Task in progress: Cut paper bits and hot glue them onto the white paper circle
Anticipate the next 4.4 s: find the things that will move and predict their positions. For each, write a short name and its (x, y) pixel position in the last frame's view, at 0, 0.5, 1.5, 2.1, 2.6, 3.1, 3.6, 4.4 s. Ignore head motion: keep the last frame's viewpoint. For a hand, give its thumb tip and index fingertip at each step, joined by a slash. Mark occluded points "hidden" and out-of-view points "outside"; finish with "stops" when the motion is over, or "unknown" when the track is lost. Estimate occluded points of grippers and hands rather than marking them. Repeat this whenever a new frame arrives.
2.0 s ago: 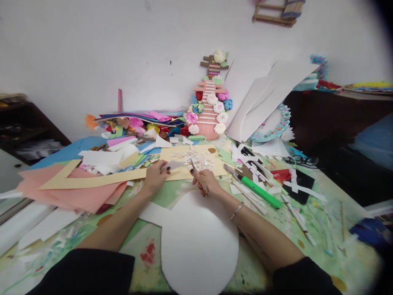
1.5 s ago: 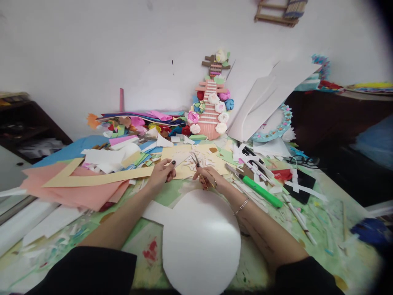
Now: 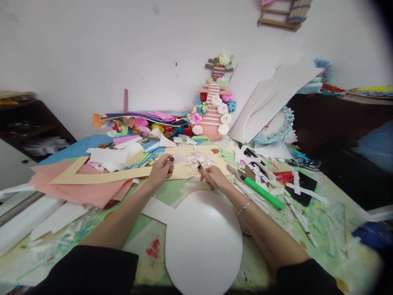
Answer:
short white paper strip: (177, 159) (187, 164) (187, 165) (187, 167) (188, 166) (185, 165) (187, 166) (190, 165)
left hand: (176, 159)/(174, 161) (188, 166)/(183, 168) (188, 168)/(184, 170) (187, 169)/(183, 173) (188, 168)/(184, 171) (185, 164)/(181, 167) (188, 166)/(183, 169) (192, 166)/(187, 166)
right hand: (197, 165)/(202, 181) (191, 170)/(199, 183) (187, 172)/(197, 186) (191, 171)/(198, 188) (190, 170)/(198, 186) (188, 174)/(195, 185) (188, 172)/(199, 187) (189, 171)/(196, 185)

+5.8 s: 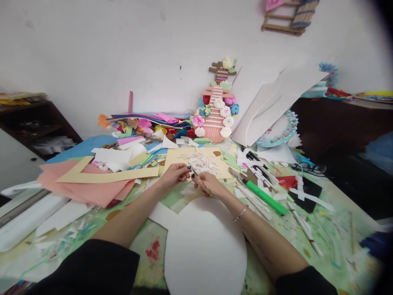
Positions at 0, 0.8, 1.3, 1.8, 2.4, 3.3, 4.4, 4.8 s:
small metal scissors: (198, 178) (204, 169) (245, 173) (215, 181) (210, 179) (210, 180) (205, 178) (205, 178)
left hand: (193, 168)/(188, 173) (191, 169)/(185, 171) (192, 180)/(188, 171) (190, 184)/(190, 185) (197, 165)/(196, 163) (202, 171)/(197, 171) stops
right hand: (190, 176)/(197, 188) (197, 170)/(203, 182) (245, 172)/(246, 172) (213, 168)/(212, 189) (204, 176)/(208, 186) (202, 175)/(207, 187) (199, 174)/(205, 187) (198, 175)/(204, 188)

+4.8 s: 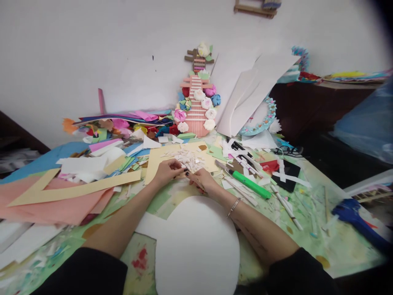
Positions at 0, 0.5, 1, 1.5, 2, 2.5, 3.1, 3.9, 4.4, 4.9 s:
small metal scissors: (190, 175) (211, 159) (214, 158) (202, 167) (198, 170) (194, 174) (228, 163) hidden hidden (245, 162)
small white paper scrap: hidden hidden hidden (189, 151) (189, 157) (186, 163) hidden hidden hidden hidden
left hand: (186, 169)/(181, 170) (175, 154)/(176, 153) (194, 147)/(193, 144) (188, 152)/(186, 153) (189, 159)/(187, 161) (187, 164)/(183, 166) (168, 155)/(169, 156) (177, 135)/(178, 135) (174, 133)/(175, 133) (174, 150)/(174, 150)
right hand: (182, 172)/(191, 185) (207, 150)/(206, 163) (211, 152)/(207, 163) (196, 161)/(196, 174) (190, 167)/(195, 178) (185, 171)/(193, 184) (225, 164)/(230, 167) (201, 147)/(201, 146) (210, 141)/(212, 138) (194, 136)/(196, 135)

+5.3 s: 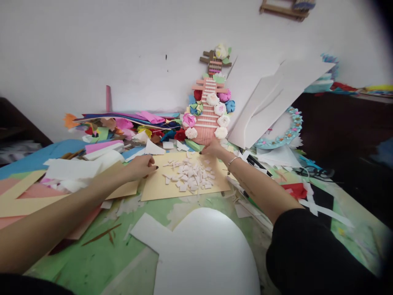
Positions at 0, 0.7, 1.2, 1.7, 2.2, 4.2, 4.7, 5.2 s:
pale yellow paper sheet: (186, 175) (185, 176) (185, 182) (186, 215) (182, 220) (155, 185) (166, 180) (164, 190)
pile of white paper bits: (192, 175) (191, 177) (190, 183) (193, 213) (191, 224) (173, 189) (177, 182) (171, 196)
left hand: (156, 166)/(154, 165) (156, 171)/(153, 171) (151, 177)/(158, 163) (139, 226)/(150, 200) (139, 230)/(148, 211) (139, 202)/(138, 190) (153, 188)/(150, 181) (147, 205)/(128, 166)
right hand: (202, 152)/(205, 150) (212, 152)/(213, 153) (215, 167)/(209, 157) (232, 192)/(227, 172) (233, 199)/(231, 184) outside outside outside

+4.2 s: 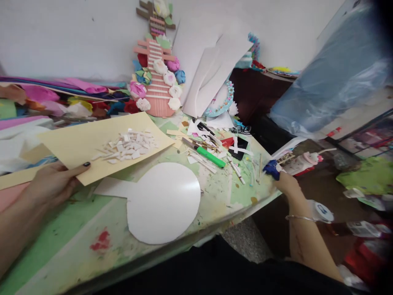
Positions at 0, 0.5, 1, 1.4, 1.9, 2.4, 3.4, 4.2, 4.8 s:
white round foam board with neck: (162, 201) (162, 201) (162, 201) (159, 202) (159, 221) (152, 196) (137, 138) (144, 152) (144, 153)
pale yellow paper sheet: (107, 146) (118, 144) (115, 149) (125, 150) stops
blue hot glue gun: (273, 170) (295, 165) (222, 174) (224, 182) (207, 184) (208, 172) (211, 147) (266, 173) (266, 173)
green utility knife: (206, 154) (206, 154) (206, 154) (206, 154) (206, 154) (206, 154) (206, 154) (206, 154) (197, 150)
left hand: (95, 168)/(91, 159) (109, 156)/(104, 151) (105, 167)/(68, 136) (135, 206)/(136, 185) (129, 219)/(135, 196) (87, 159)/(72, 133) (111, 138)/(107, 124) (119, 151)/(118, 135) (120, 152)/(120, 136)
right hand: (275, 181)/(275, 176) (285, 170)/(289, 171) (217, 188)/(216, 186) (215, 188)/(216, 190) (193, 196)/(197, 188) unknown

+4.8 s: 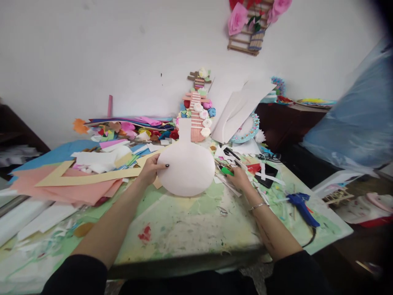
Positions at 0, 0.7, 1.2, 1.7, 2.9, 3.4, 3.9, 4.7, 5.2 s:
white round foam board with neck: (185, 168) (192, 187) (172, 223) (175, 244) (174, 244) (174, 244) (173, 246) (174, 248) (174, 250)
green utility knife: (225, 170) (225, 174) (209, 223) (211, 250) (211, 242) (209, 239) (213, 238) (210, 233) (213, 229)
left hand: (169, 166)/(169, 155) (178, 163)/(176, 163) (169, 161)/(161, 179) (166, 172)/(159, 192) (165, 173)/(159, 194) (163, 173)/(162, 191) (163, 174)/(154, 195) (162, 174)/(162, 194) (165, 175)/(155, 196)
right hand: (227, 174)/(230, 175) (209, 183)/(217, 186) (212, 230)/(206, 215) (211, 265)/(212, 241) (210, 261)/(218, 242) (207, 254)/(216, 239) (212, 250)/(219, 239) (208, 245)/(217, 236) (211, 236)/(218, 231)

